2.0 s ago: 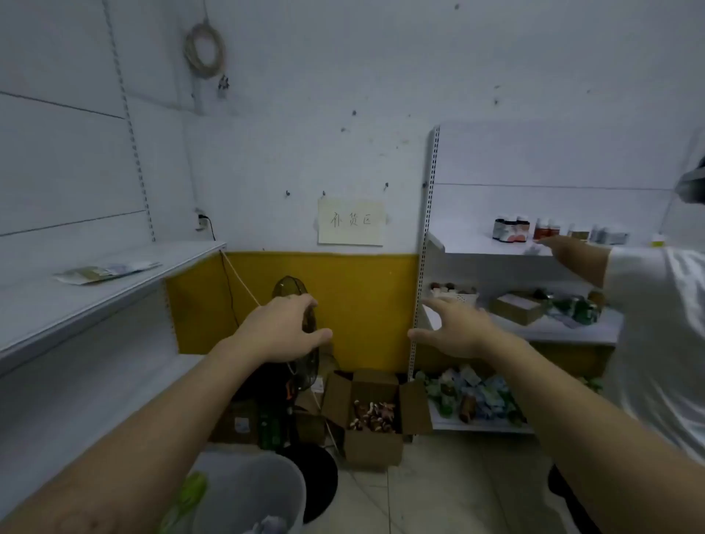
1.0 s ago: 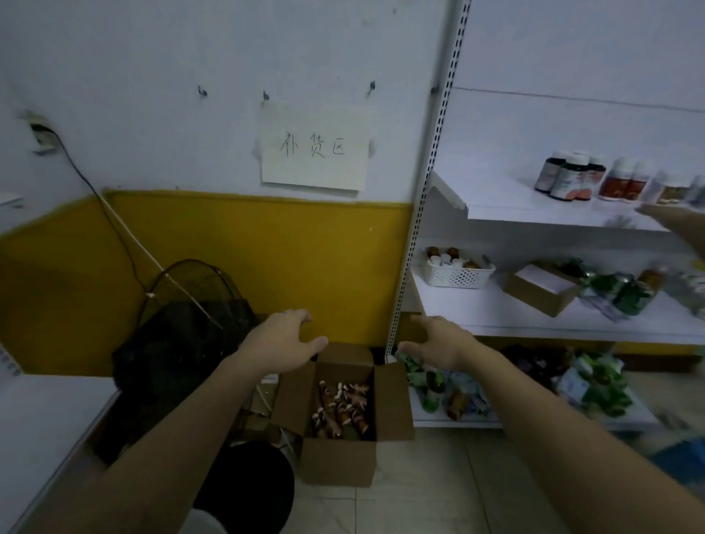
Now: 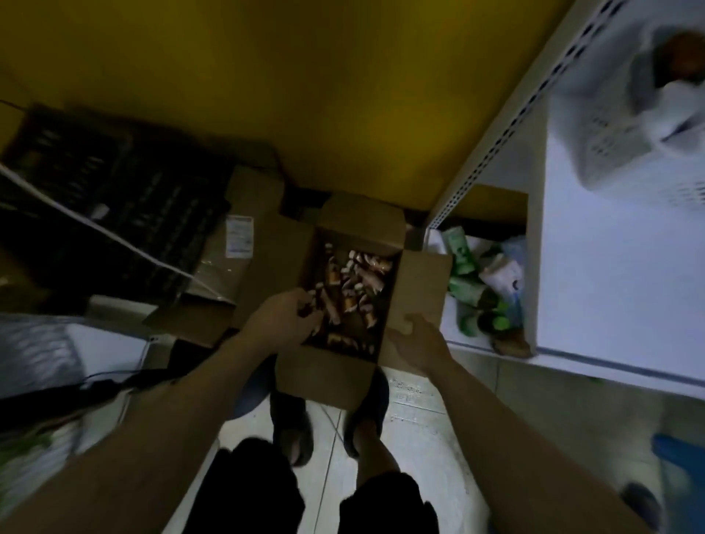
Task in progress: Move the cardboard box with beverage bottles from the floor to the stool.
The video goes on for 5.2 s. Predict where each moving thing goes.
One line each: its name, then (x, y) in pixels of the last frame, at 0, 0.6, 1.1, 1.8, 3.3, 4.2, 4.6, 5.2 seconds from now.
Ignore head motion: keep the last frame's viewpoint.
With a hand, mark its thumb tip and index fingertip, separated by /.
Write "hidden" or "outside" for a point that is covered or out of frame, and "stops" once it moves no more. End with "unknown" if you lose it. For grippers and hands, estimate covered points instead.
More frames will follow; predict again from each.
open cardboard box: (344, 299) (344, 294) (344, 292) (346, 292) (334, 305) (330, 397) outside outside
left hand: (323, 311)/(315, 313) (350, 315)/(347, 316) (323, 308)/(319, 308) (272, 286)/(262, 274) (211, 237)/(200, 245) outside outside outside
right hand: (390, 330)/(406, 328) (420, 325)/(451, 325) (357, 300)/(379, 306) (365, 302)/(380, 312) (428, 278)/(463, 278) (552, 498)/(600, 481) outside outside

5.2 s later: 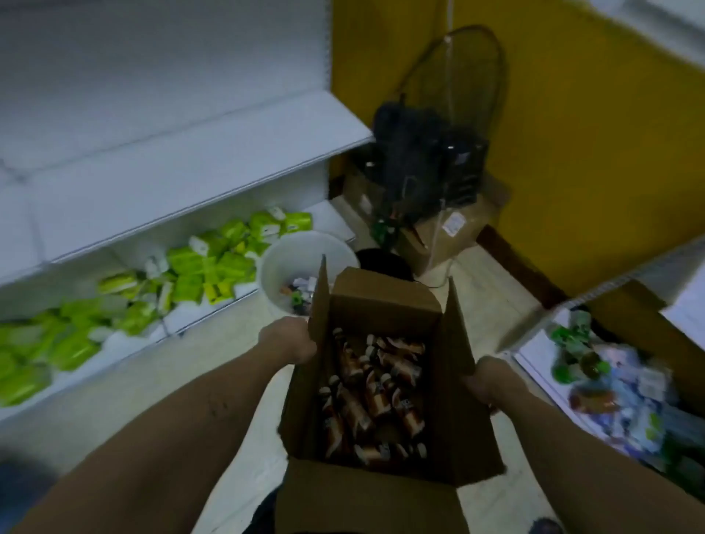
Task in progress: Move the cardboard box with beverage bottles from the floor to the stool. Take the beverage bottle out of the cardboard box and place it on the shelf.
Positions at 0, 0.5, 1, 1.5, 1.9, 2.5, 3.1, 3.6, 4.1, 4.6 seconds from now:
open cardboard box: (377, 396) (244, 441) (79, 525) (102, 448) (153, 415) (138, 439) (160, 461) (173, 446) (151, 457) (176, 453)
left hand: (310, 343)/(300, 339) (80, 522)/outside outside outside (20, 389)/(8, 393) (57, 366)/(50, 368) (124, 398)/(109, 401) (135, 400)/(125, 397) (109, 404)/(119, 389) (127, 438)/(126, 433)
right hand: (463, 378)/(473, 385) (306, 381)/(325, 386) (120, 442)/(148, 440) (155, 454)/(171, 454) (182, 438)/(183, 449) (116, 517)/(119, 523) outside (153, 507)/(144, 519) (110, 527)/(128, 525) (125, 468)/(150, 471)

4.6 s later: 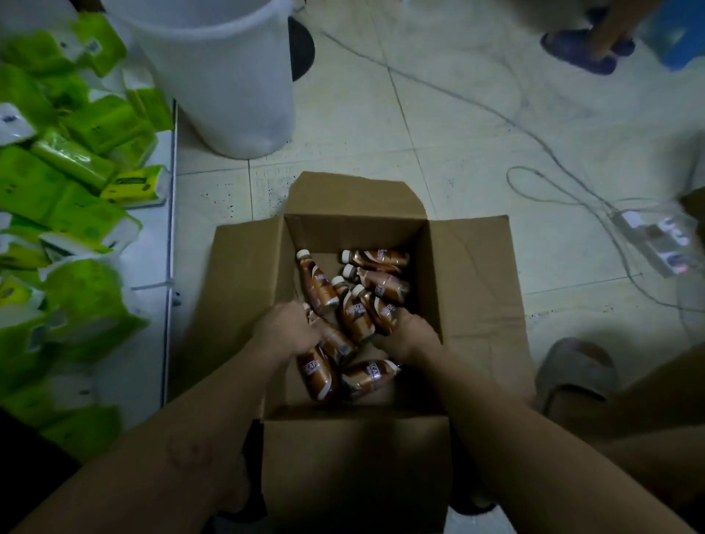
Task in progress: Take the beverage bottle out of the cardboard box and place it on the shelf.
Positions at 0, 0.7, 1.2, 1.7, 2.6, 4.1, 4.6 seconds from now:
brown Nescafe bottle: (316, 371) (311, 342) (218, 281) hidden hidden hidden hidden
brown Nescafe bottle: (370, 375) (378, 373) (367, 270) hidden hidden hidden hidden
left hand: (320, 328)/(311, 327) (340, 365)/(308, 353) (299, 342)/(220, 240) unknown
right hand: (365, 344)/(382, 319) (360, 360)/(382, 361) (336, 325)/(366, 264) unknown

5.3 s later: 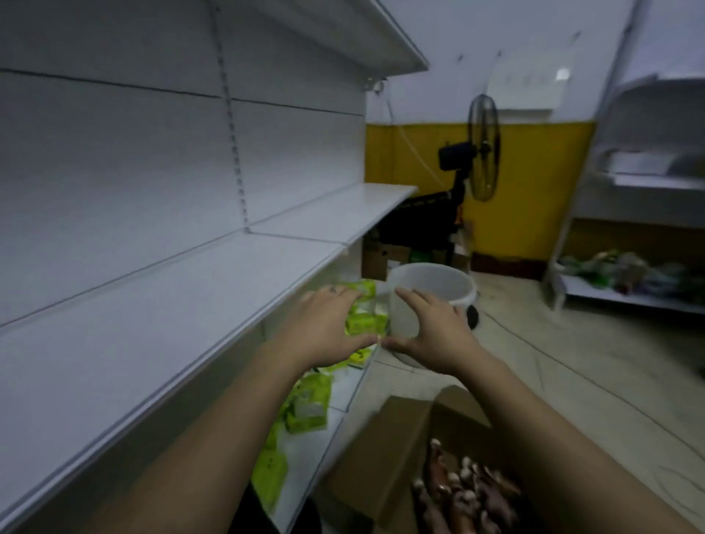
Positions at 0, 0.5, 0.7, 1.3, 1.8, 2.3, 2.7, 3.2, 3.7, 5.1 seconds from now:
brown Nescafe bottle: (430, 510) (430, 510) (430, 510) (436, 508) (432, 529) (447, 471) (427, 335) (229, 229) (70, 271) outside
brown Nescafe bottle: hidden (498, 526) (498, 526) (486, 516) (483, 528) (475, 479) (458, 343) (273, 235) (128, 257) (29, 271)
left hand: (382, 333)/(365, 289) (485, 455)/(463, 417) (474, 486)/(456, 465) (456, 520)/(442, 521) outside/(424, 528) (460, 500)/(442, 472) (436, 369)/(420, 329) (245, 269)/(223, 222) (96, 260)/(52, 218) (23, 223)/outside
right hand: (377, 338)/(396, 282) (493, 473)/(517, 444) (493, 496)/(504, 471) outside/(504, 523) outside (467, 507)/(478, 494) (441, 371)/(457, 351) (262, 261)/(275, 241) (110, 286)/(130, 260) (27, 298)/(82, 231)

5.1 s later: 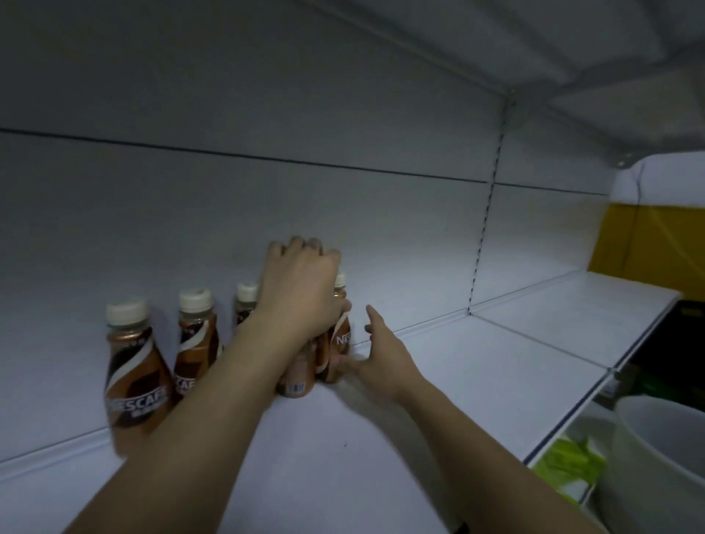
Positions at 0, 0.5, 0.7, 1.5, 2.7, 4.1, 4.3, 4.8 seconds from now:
brown Nescafe bottle: (297, 358) (301, 328) stops
brown Nescafe bottle: outside outside outside outside outside (426, 344) (417, 340) (414, 337)
brown Nescafe bottle: hidden hidden hidden outside outside (469, 344) (457, 340) (455, 339)
left hand: (352, 297)/(334, 258) (664, 448)/(626, 374) outside outside outside (462, 387)/(424, 331) (453, 376)/(415, 322) (436, 306)/(414, 283)
right hand: (329, 358)/(369, 301) (639, 455)/(671, 384) outside outside outside (463, 387)/(469, 344) (450, 380)/(460, 338) (445, 374)/(456, 341)

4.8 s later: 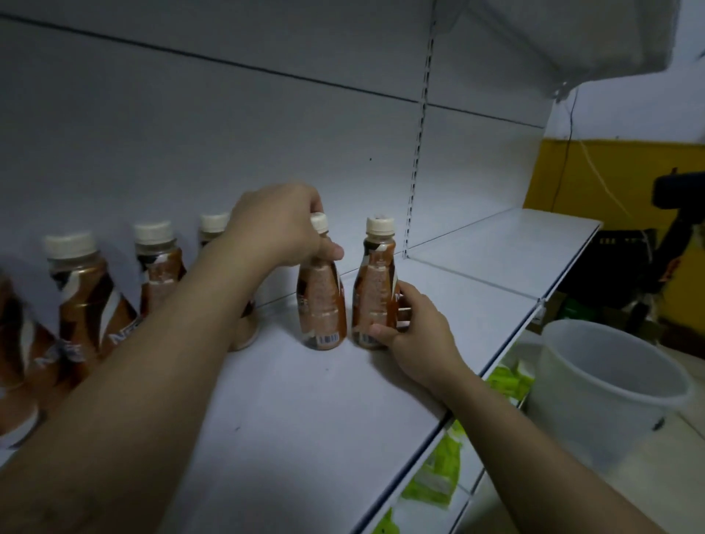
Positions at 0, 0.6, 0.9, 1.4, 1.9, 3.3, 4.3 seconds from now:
brown Nescafe bottle: (321, 286) (265, 279) (267, 283) (281, 302) (281, 302) hidden hidden
brown Nescafe bottle: (376, 284) (302, 259) (304, 259) (315, 281) (315, 281) hidden hidden
left hand: (347, 247)/(322, 221) (293, 231)/(263, 207) (269, 230)/(265, 206) (341, 230)/(321, 188) (681, 417)/(636, 342) outside outside
right hand: (366, 326)/(379, 286) (300, 289)/(313, 273) (298, 301)/(310, 276) (352, 282)/(383, 234) (660, 420)/(695, 350) outside outside

